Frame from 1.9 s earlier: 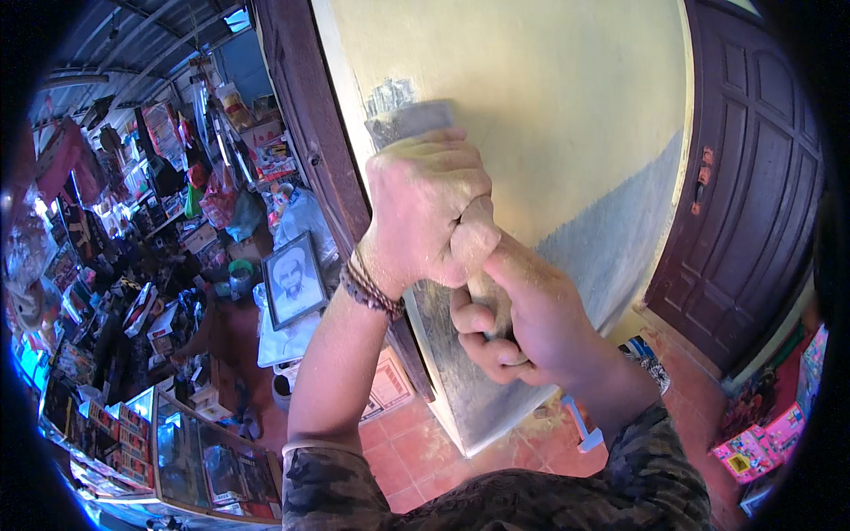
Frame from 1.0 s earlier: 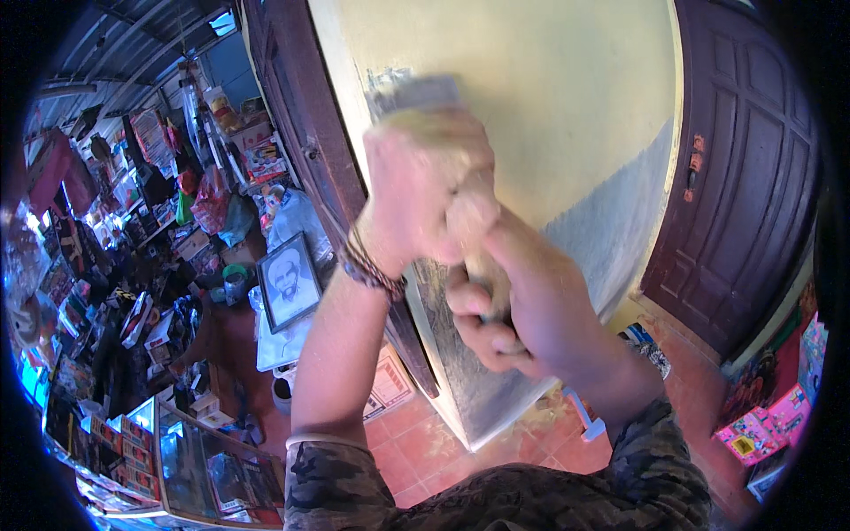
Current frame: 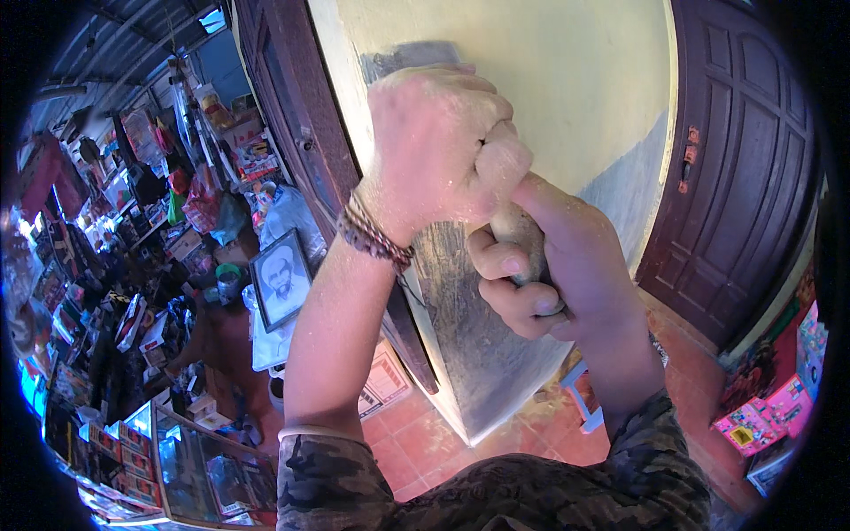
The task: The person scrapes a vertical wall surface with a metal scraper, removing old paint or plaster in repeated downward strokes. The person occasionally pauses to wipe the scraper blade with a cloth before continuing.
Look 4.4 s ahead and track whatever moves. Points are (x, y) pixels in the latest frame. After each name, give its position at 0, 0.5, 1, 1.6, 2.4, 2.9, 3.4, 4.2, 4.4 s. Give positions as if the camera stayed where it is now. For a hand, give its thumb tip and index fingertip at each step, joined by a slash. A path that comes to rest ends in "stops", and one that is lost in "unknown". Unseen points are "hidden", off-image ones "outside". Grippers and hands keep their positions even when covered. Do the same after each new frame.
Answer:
metal paint scraper: (471, 162) (474, 230) (469, 280) (470, 272) (465, 223) (465, 264) (486, 327) (593, 452) (601, 461)
left hand: (500, 186)/(481, 163) (518, 228)/(491, 200) (508, 293)/(479, 263) (510, 295)/(496, 257) (501, 284)/(489, 239) (510, 285)/(489, 246) (508, 364)/(500, 340) (420, 505)/(412, 508) (475, 490)/(472, 478)
right hand: (505, 167)/(476, 246) (498, 216)/(482, 286) (478, 301)/(464, 321) (477, 285)/(463, 292) (492, 269)/(464, 269) (479, 279)/(456, 282) (504, 359)/(491, 373) (604, 501)/(608, 502) (598, 471)/(602, 472)

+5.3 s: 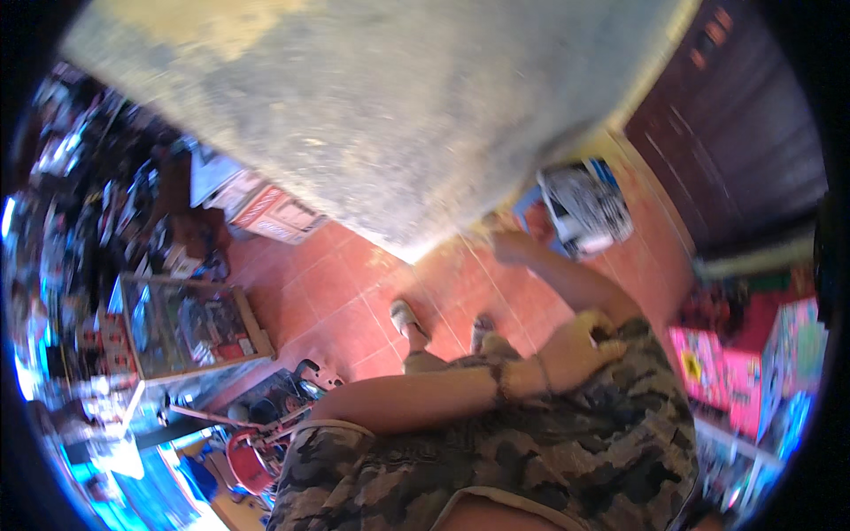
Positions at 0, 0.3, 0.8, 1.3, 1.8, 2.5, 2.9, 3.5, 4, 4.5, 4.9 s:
metal paint scraper: (489, 231) hidden hidden hidden hidden (425, 178) (347, 137) (311, 113) (298, 147) (308, 123) (292, 96)
left hand: (618, 347)/(610, 338) (630, 351)/(632, 348) (634, 391)/(644, 370) (639, 389)/(647, 358) (612, 425)/(632, 384) (366, 253)/(357, 240) (249, 113)/(205, 66) (222, 104)/(161, 75) (307, 185)/(297, 160) (312, 143)/(315, 128) (310, 134)/(294, 114)
right hand: (500, 262)/(502, 259) (470, 224)/(469, 221) (409, 304)/(410, 300) (406, 342)/(408, 340) (453, 363)/(457, 362) (438, 220)/(429, 203) (354, 173)/(351, 147) (322, 146)/(310, 128) (319, 175)/(311, 168) (326, 152)/(321, 160) (301, 138)/(299, 163)

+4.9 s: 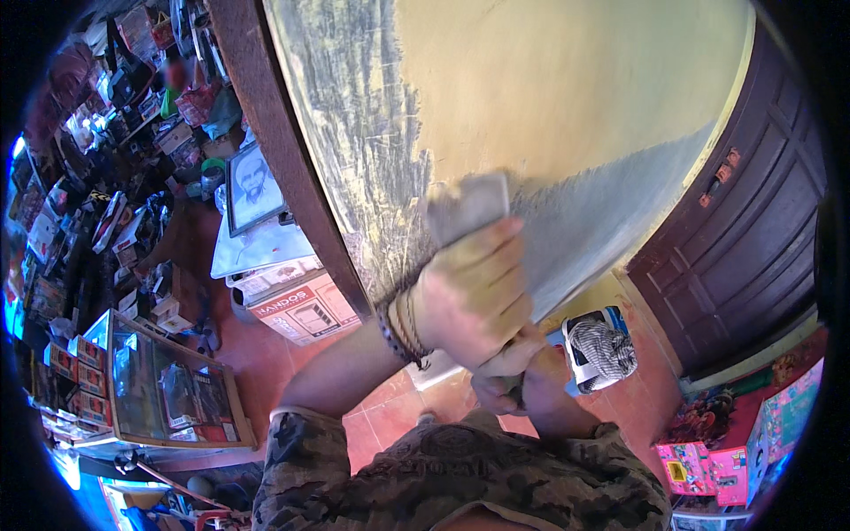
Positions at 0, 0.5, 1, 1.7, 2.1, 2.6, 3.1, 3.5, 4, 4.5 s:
metal paint scraper: (491, 289) (496, 292) (501, 291) (509, 287) (506, 272) (497, 288) (524, 253) (543, 207) (530, 245) (556, 169)
left hand: (515, 341)/(496, 313) (520, 340)/(505, 305) (514, 340)/(512, 305) (536, 339)/(531, 300) (518, 309)/(510, 277) (545, 314)/(512, 280) (556, 305)/(541, 255) (573, 275)/(542, 231) (595, 252)/(568, 213) (602, 190)/(556, 157)
right hand: (517, 349)/(473, 353) (526, 345)/(490, 363) (535, 371)/(510, 322) (509, 361)/(515, 346) (531, 373)/(523, 297) (566, 367)/(511, 322) (594, 339)/(549, 374) (658, 318)/(567, 369) (674, 297)/(576, 375) (715, 257)/(596, 354)

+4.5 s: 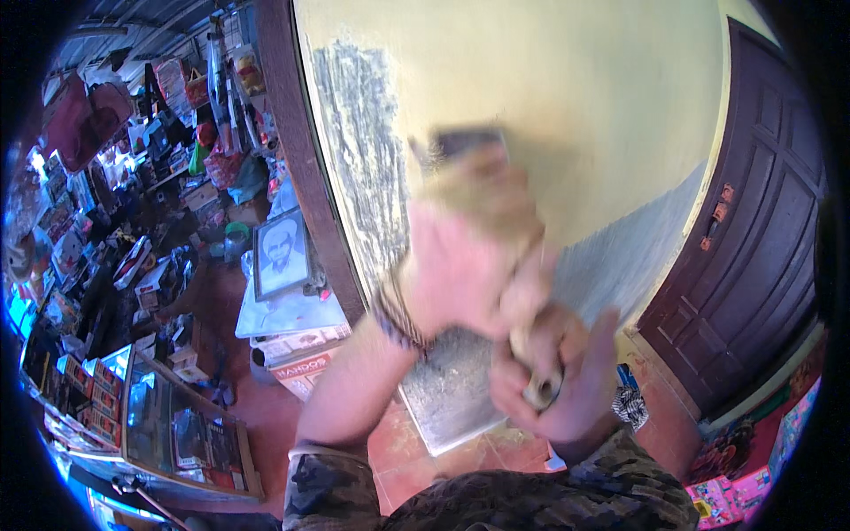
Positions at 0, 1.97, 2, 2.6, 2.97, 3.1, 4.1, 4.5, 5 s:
metal paint scraper: (505, 263) (480, 226) (479, 243) (488, 231) (485, 243) (485, 312) (490, 285) (482, 346) (482, 331)
left hand: (537, 272)/(510, 252) (515, 204)/(477, 199) (518, 215)/(478, 209) (523, 232)/(488, 221) (514, 259)/(479, 245) (523, 271)/(496, 264) (509, 262)/(492, 242) (503, 337)/(485, 310) (505, 329)/(496, 304)
right hand: (622, 303)/(543, 380) (550, 265)/(511, 341) (544, 267)/(507, 344) (559, 276)/(516, 350) (557, 284)/(513, 354) (550, 288)/(507, 355) (547, 286)/(507, 354) (532, 354)/(500, 397) (528, 362)/(499, 404)

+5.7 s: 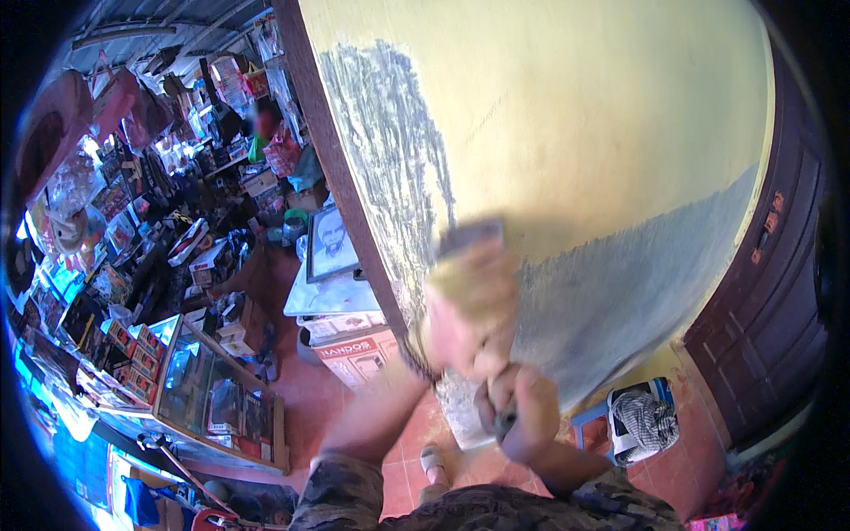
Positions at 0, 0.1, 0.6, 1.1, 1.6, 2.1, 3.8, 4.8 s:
metal paint scraper: (487, 327) (494, 285) (495, 337) (498, 278) (494, 304) (482, 256) (484, 349) (497, 339)
left hand: (506, 321)/(507, 303) (508, 309)/(507, 291) (514, 324)/(509, 309) (524, 308)/(516, 279) (524, 291)/(511, 278) (507, 288)/(501, 260) (495, 358)/(499, 340) (513, 351)/(511, 339)
right hand: (530, 366)/(501, 402) (540, 352)/(510, 395) (545, 356)/(514, 395) (546, 346)/(519, 390) (555, 333)/(514, 378) (536, 322)/(500, 370) (513, 399)/(493, 427) (528, 393)/(501, 424)

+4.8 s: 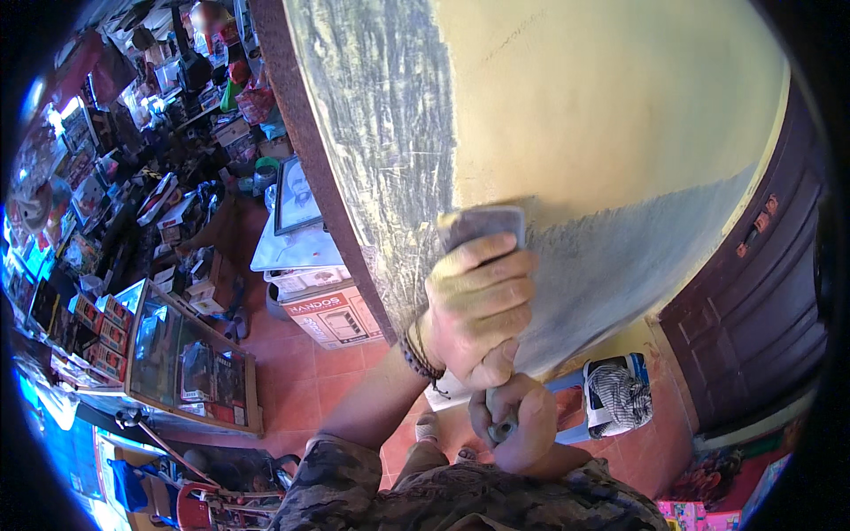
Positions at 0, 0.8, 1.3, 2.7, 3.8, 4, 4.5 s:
metal paint scraper: (493, 323) (456, 317) (448, 345) (447, 192) (482, 423) (489, 413) (505, 348)
left hand: (514, 341)/(510, 322) (471, 358)/(473, 322) (461, 370)/(468, 336) (469, 207)/(444, 180) (474, 354)/(483, 307) (455, 293)/(455, 233) (502, 379)/(507, 358)
right hand: (528, 390)/(491, 419) (486, 397)/(466, 425) (472, 404)/(460, 428) (586, 299)/(473, 378) (479, 433)/(480, 447) (493, 433)/(488, 446) (544, 417)/(514, 424)

